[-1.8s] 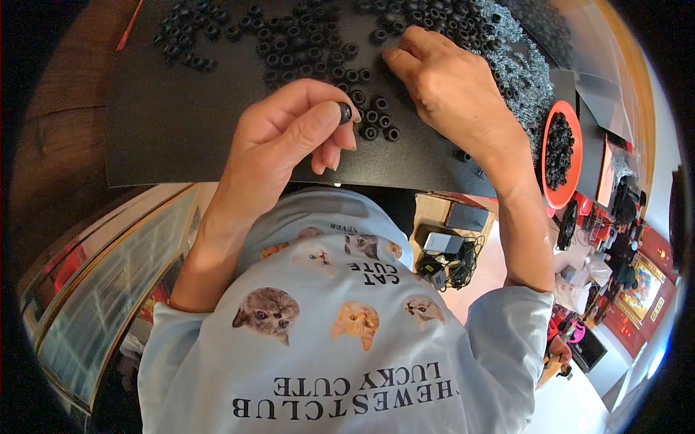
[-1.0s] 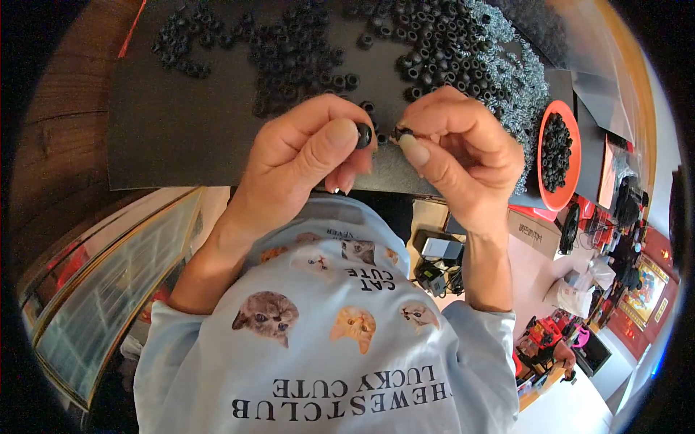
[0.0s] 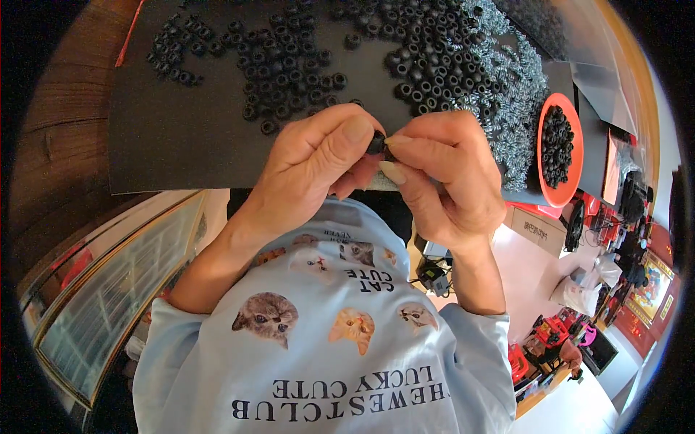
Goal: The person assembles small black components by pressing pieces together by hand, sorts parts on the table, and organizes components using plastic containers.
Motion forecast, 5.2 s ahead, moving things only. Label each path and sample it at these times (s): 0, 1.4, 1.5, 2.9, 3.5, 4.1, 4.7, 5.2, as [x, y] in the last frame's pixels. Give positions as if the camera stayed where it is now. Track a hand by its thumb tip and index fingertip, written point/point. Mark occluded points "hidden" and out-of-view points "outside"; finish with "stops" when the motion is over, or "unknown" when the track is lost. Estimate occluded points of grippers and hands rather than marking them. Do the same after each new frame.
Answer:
round black plastic bead: [376, 142] [399, 159] [398, 165] hidden [570, 143] hidden hidden hidden
small black plastic plunger: [388, 152] [408, 166] [405, 172] hidden hidden hidden hidden hidden
left hand: [362, 119]/[380, 147] [396, 141]/[391, 151] [397, 153]/[390, 158] [398, 183]/[378, 201] [357, 134]/[337, 177] [357, 152]/[329, 170] [354, 145]/[333, 170] [386, 114]/[389, 96]
right hand: [392, 159]/[394, 142] [413, 175]/[425, 164] [409, 178]/[421, 168] [409, 207]/[427, 206] [567, 148]/[572, 141] [415, 111]/[429, 93] [373, 48]/[375, 41] [404, 120]/[393, 82]

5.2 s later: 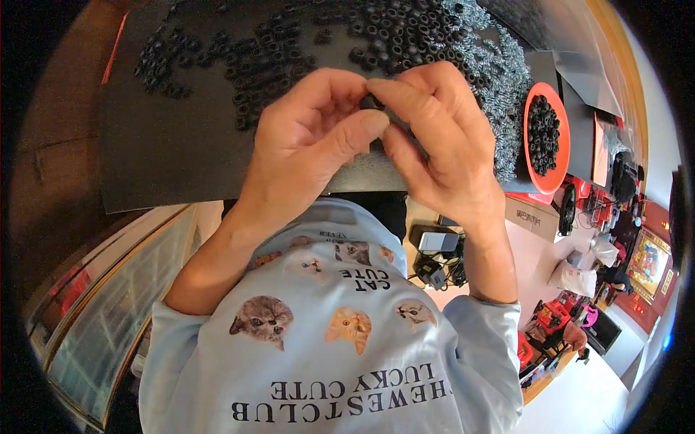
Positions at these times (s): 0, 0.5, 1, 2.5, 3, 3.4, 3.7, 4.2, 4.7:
round black plastic bead: [370, 104] [376, 110] [371, 112] [377, 125] [377, 123] [370, 126] [365, 130] [363, 141] [361, 154]
small metal spring: hidden hidden hidden hidden [456, 71] [390, 106] [369, 123] hidden hidden
left hand: [375, 119]/[377, 100] [372, 122]/[383, 104] [362, 114]/[379, 106] [375, 135]/[390, 120] [371, 131]/[388, 111] [362, 136]/[382, 112] [361, 140]/[369, 101] [355, 149]/[354, 75] [352, 157]/[366, 123]
right hand: [392, 122]/[380, 87] [424, 130]/[419, 99] [410, 129]/[412, 101] [483, 39]/[484, 38] [467, 77]/[452, 62] [392, 117]/[393, 102] [384, 122]/[377, 106] [375, 161]/[364, 132] [367, 168]/[363, 130]

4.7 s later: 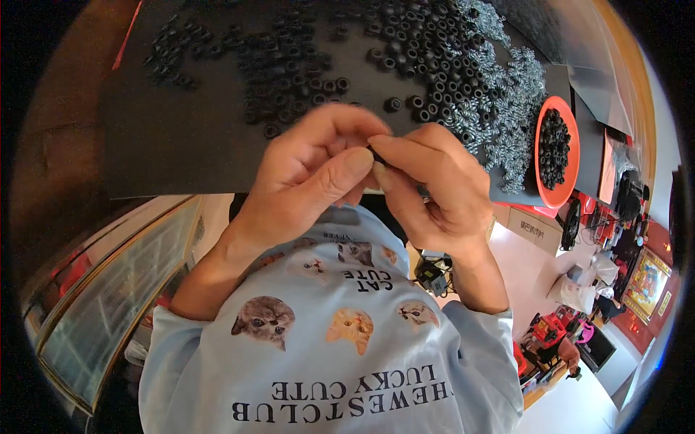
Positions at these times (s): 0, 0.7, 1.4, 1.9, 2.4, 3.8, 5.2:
round black plastic bead: [375, 156] [341, 137] [353, 137] [352, 144] [355, 146] [335, 141] [370, 146]
small black plastic plunger: hidden hidden hidden hidden hidden [347, 45] [397, 155]
left hand: [365, 159]/[381, 125] [337, 146]/[346, 131] [353, 147]/[353, 137] [355, 157]/[351, 148] [358, 160]/[352, 149] [332, 141]/[339, 136] [357, 140]/[377, 142]
right hand: [379, 171]/[378, 133] [328, 59]/[314, 41] [314, 28]/[287, 9] [388, 55]/[358, 35] [385, 14]/outside [364, 62]/[364, 42] [404, 165]/[411, 145]

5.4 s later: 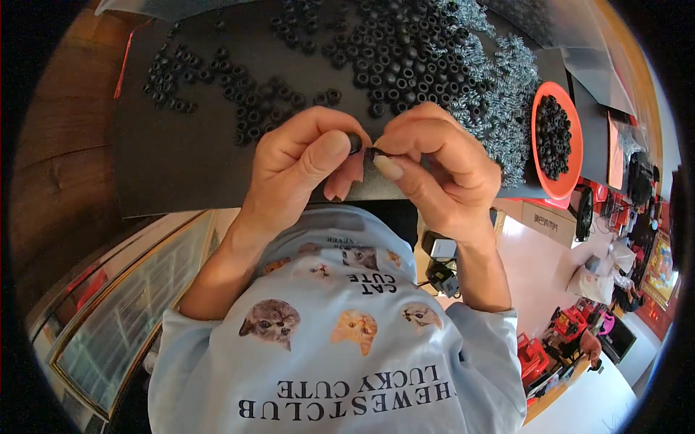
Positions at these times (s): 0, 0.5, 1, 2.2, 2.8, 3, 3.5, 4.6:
round black plastic bead: [352, 143] [363, 142] [368, 145] [366, 153] [367, 156] [368, 156] [364, 149] [371, 143]
left hand: [335, 134]/[362, 138] [347, 137]/[365, 136] [351, 133]/[368, 160] [350, 138]/[373, 156] [353, 142]/[375, 161] [356, 144]/[377, 157] [352, 137]/[372, 150] [359, 132]/[374, 149]
right hand: [384, 162]/[386, 145] [385, 149]/[389, 134] [387, 157]/[394, 140] [371, 168]/[384, 159] [372, 174]/[388, 158] [369, 174]/[387, 160] [372, 173]/[378, 156] [378, 172]/[384, 154]

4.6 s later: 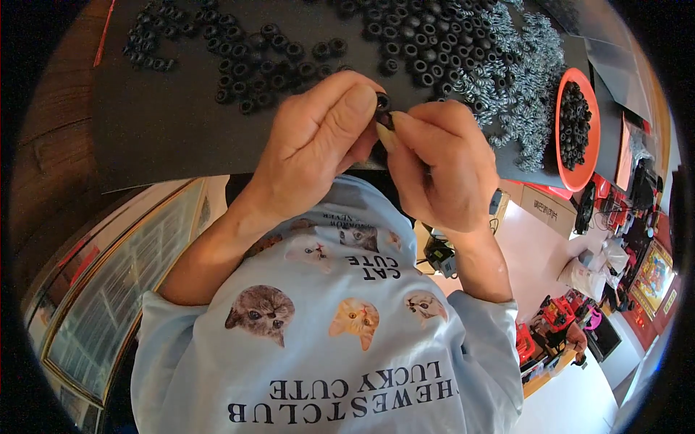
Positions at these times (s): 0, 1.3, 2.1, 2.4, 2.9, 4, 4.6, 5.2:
round black plastic bead: [381, 103] [388, 105] [391, 133] [389, 140] [500, 125] hidden hidden hidden
small black plastic plunger: [386, 119] [394, 117] [391, 144] hidden hidden hidden hidden hidden
left hand: [368, 87]/[383, 111] [377, 87]/[383, 125] [381, 110]/[364, 153] [383, 112]/[368, 153] [358, 108]/[351, 156] [395, 156]/[365, 169] [412, 167]/[384, 172] unknown
right hand: [386, 138]/[397, 117] [396, 133]/[410, 117] [378, 157]/[388, 115] [373, 149]/[389, 115] [488, 137]/[508, 119] [455, 38]/[468, 20] [422, 21]/outside [413, 63]/[416, 34]

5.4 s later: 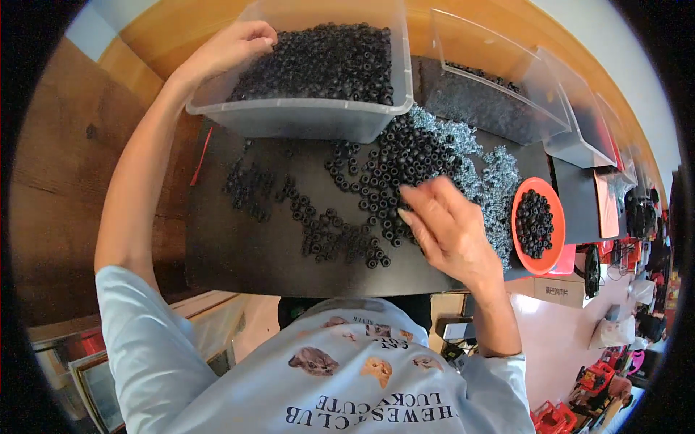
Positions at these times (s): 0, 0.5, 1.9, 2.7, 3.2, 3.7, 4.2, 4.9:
handful of black plastic beads: hidden hidden hidden [301, 86] [295, 59] [254, 46] [267, 81] [294, 147]
left hand: [267, 43]/[270, 45] [291, 50]/[294, 51] [334, 65]/[318, 61] [330, 75]/[321, 66] [317, 56]/[318, 55] [272, 24]/[270, 26] [233, 25]/[241, 24] [306, 139]/[307, 134]
right hand: [407, 222]/[408, 197] [369, 150]/[368, 100] [369, 156]/[364, 98] [363, 157]/[359, 97] [364, 151]/[359, 94] [346, 135]/[353, 84] [221, 26]/[262, 4] [314, 151]/[310, 138]

